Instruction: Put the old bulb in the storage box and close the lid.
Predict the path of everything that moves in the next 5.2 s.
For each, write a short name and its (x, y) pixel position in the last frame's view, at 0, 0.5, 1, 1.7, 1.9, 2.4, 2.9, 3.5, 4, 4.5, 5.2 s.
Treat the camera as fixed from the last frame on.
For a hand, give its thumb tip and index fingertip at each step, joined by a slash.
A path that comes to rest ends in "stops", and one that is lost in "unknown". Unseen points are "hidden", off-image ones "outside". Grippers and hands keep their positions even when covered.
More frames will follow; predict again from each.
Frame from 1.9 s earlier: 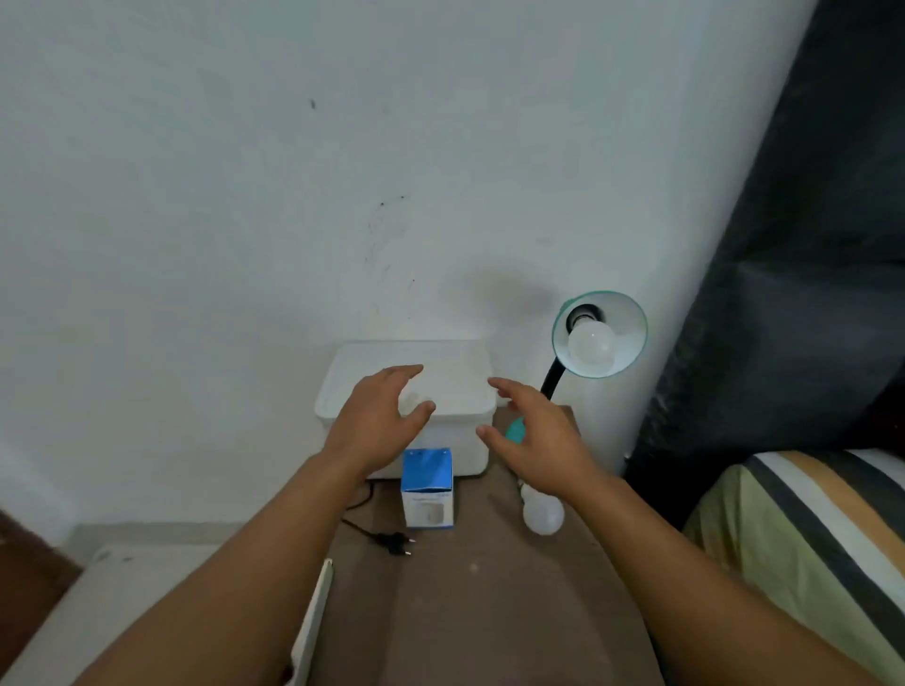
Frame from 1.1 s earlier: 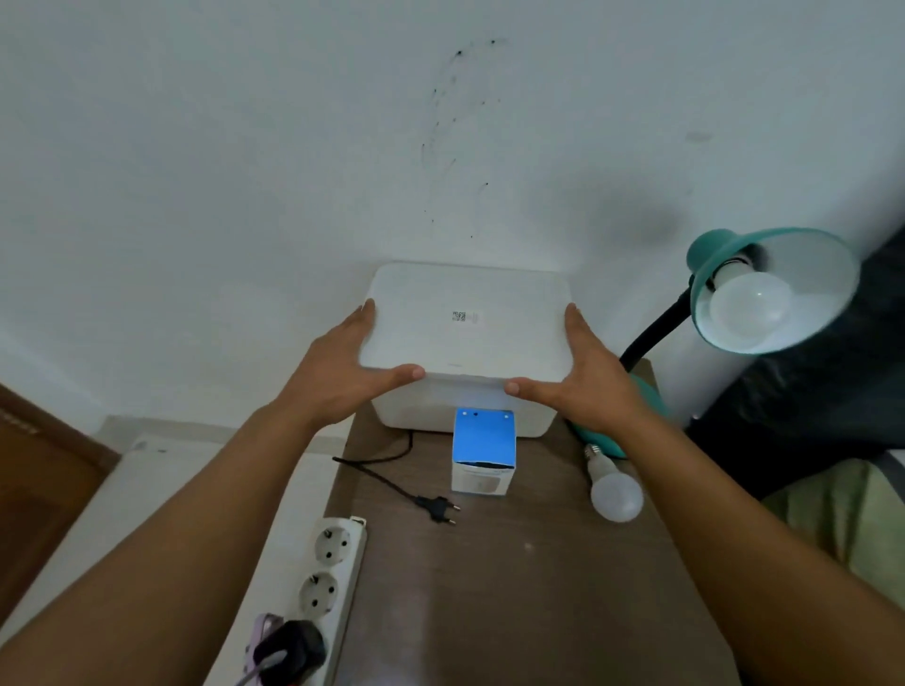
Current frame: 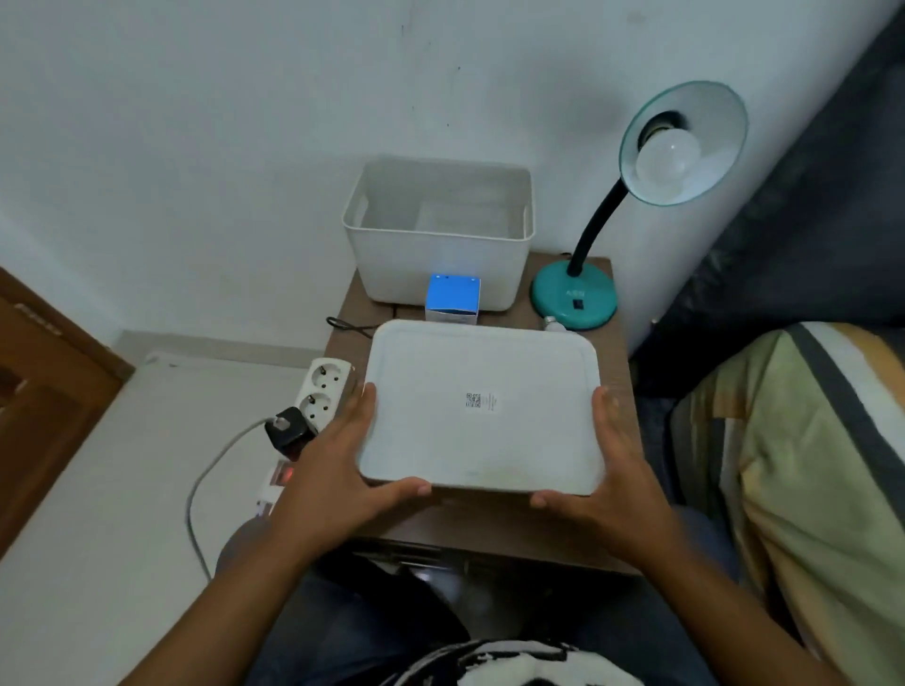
white plastic storage box lid: (482, 405) (485, 456) stops
white light bulb: (554, 325) (554, 325) (554, 325) (554, 325) (559, 343) (559, 331) (507, 193) (496, 215) stops
left hand: (429, 487)/(368, 375) (439, 526)/(386, 429) (442, 523)/(395, 429) (394, 273)/(334, 223) (397, 245)/(343, 207) (383, 224)/(342, 207) (380, 225)/(338, 203) (382, 226)/(341, 205) (379, 246)/(328, 201) (436, 433)/(409, 367) (440, 521)/(382, 415)
right hand: (532, 497)/(604, 384) (526, 536)/(588, 437) (524, 533)/(585, 438) (550, 362)/(577, 317) (541, 355)/(568, 316) (550, 347)/(570, 313) (501, 207)/(518, 174) (485, 223)/(493, 199) (511, 228)/(527, 192) (538, 402)/(558, 354) (530, 541)/(568, 428)

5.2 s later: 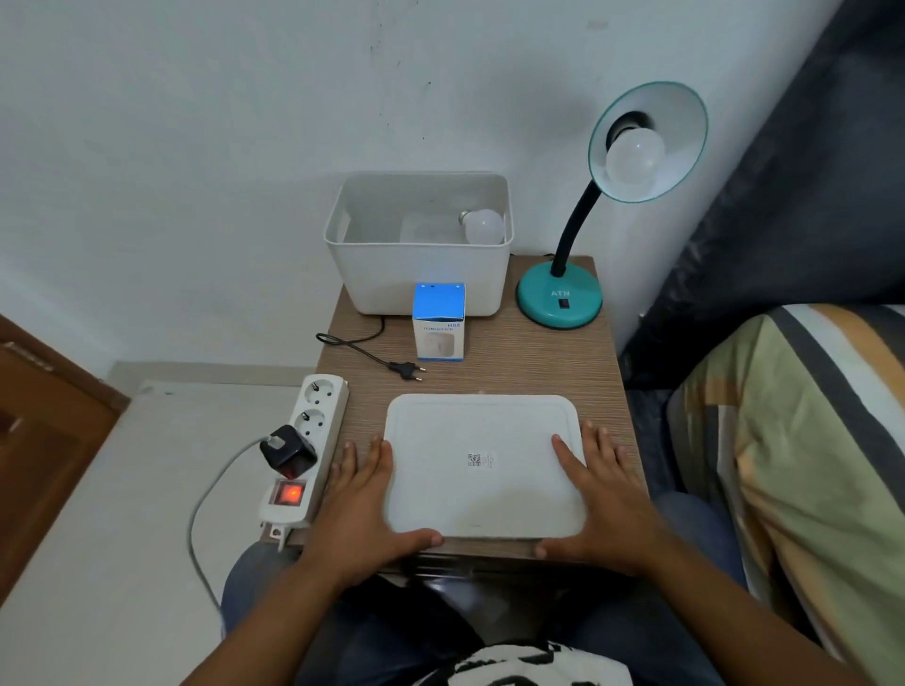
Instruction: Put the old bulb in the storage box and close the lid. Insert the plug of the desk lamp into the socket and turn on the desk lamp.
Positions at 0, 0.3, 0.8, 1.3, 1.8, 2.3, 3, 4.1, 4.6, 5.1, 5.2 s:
white plastic storage box lid: (485, 464) (485, 465) (472, 339) (425, 218) (425, 214) (419, 210) stops
left hand: (442, 529)/(378, 428) (444, 531)/(383, 433) (423, 418)/(354, 308) (377, 270)/(319, 188) (383, 249)/(335, 195) (373, 250)/(331, 194) (381, 244)/(337, 190) (343, 262)/(305, 218) (301, 387)/(294, 362) (304, 413)/(307, 378) (304, 415)/(307, 380)
right hand: (533, 542)/(563, 427) (534, 543)/(566, 427) (525, 424)/(569, 298) (468, 274)/(509, 183) (465, 256)/(499, 189) (457, 249)/(490, 184) (461, 248)/(495, 185) (485, 242)/(503, 204) (396, 392)/(389, 367) (392, 370)/(395, 361) (395, 365)/(398, 358)

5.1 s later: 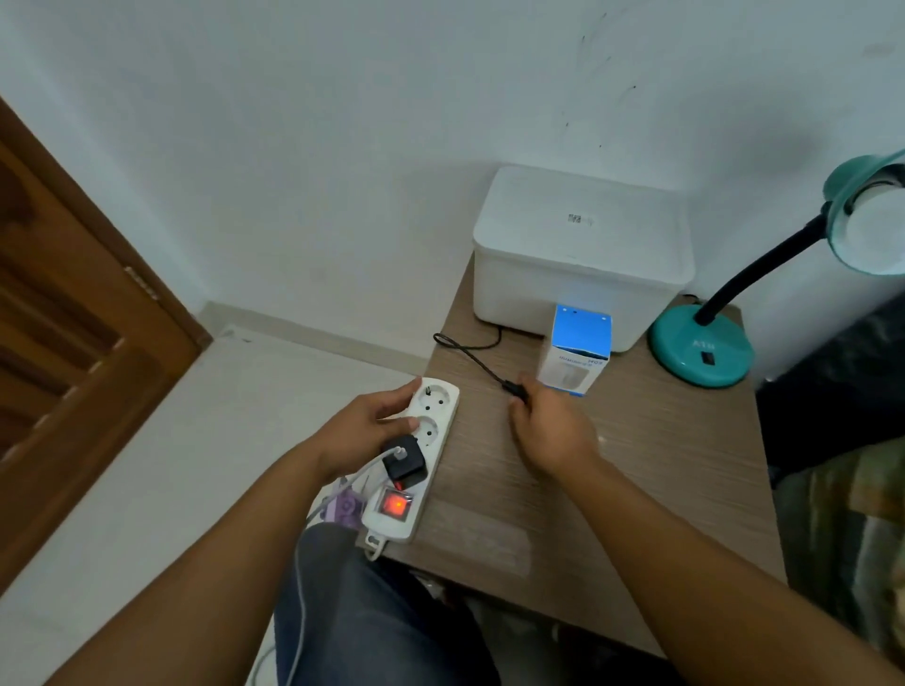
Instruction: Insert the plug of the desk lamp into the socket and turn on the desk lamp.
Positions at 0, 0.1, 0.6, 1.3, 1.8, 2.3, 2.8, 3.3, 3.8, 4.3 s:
black lamp plug with cord: (518, 390) (519, 389) (507, 413) (460, 380) (437, 394) stops
left hand: (417, 420)/(422, 381) (416, 421)/(421, 382) (414, 423)/(421, 385) (416, 420)/(421, 383) (418, 420)/(424, 382) (419, 421)/(425, 384) (420, 420)/(424, 385) (418, 422)/(423, 386) (419, 423)/(425, 388) (405, 380)/(406, 346)
right hand: (513, 394)/(514, 383) (516, 388)/(516, 379) (493, 419)/(498, 406) (455, 388)/(451, 374) (444, 393)/(429, 391) (436, 395)/(427, 394) (440, 385)/(434, 385) (436, 398)/(430, 396) (433, 401)/(427, 396) (508, 420)/(509, 374)

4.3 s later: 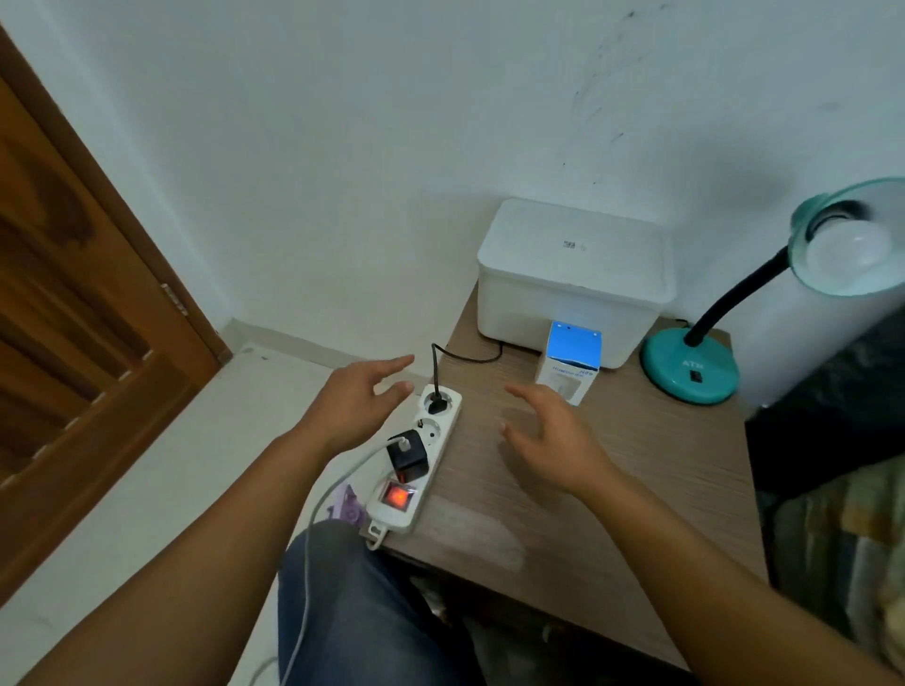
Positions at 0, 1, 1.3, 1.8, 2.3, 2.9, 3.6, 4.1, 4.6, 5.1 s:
left hand: (410, 381)/(413, 351) (663, 434)/(653, 382) (676, 431)/(657, 362) (686, 442)/(660, 363) stops
right hand: (503, 421)/(505, 380) (703, 451)/(724, 416) (689, 413)/(710, 376) (691, 402)/(707, 368) (688, 405)/(703, 371) stops

